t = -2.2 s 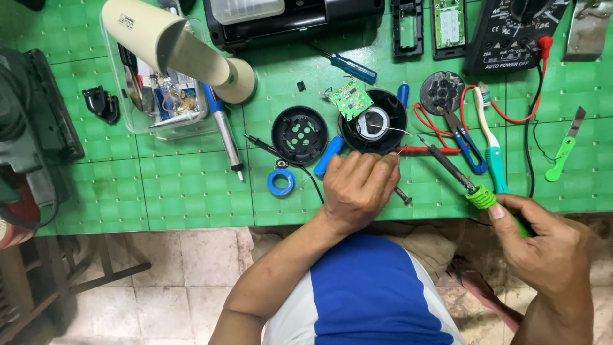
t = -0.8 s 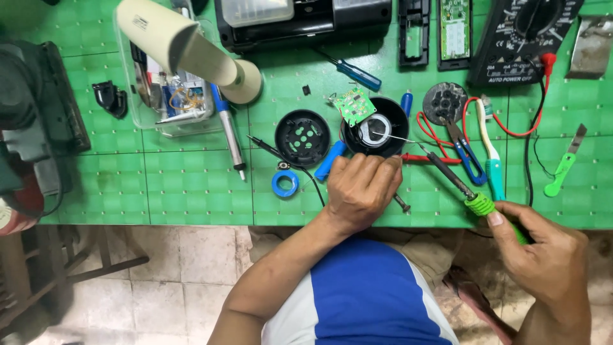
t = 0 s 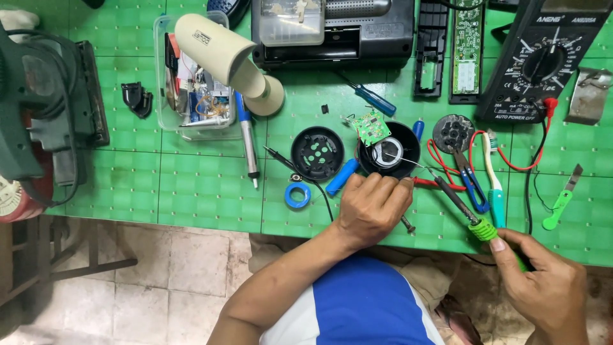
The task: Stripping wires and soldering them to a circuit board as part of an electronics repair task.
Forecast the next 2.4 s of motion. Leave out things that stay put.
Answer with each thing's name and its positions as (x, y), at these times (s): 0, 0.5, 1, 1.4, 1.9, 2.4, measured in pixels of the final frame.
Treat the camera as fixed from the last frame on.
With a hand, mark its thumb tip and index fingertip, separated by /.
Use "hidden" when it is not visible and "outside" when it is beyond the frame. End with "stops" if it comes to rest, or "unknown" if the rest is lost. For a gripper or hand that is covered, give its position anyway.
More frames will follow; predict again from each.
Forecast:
right hand: (499, 242)/(503, 231) (500, 242)/(503, 233) (498, 241)/(502, 231) (498, 241)/(501, 230) (498, 242)/(500, 233) (510, 248)/(514, 238)

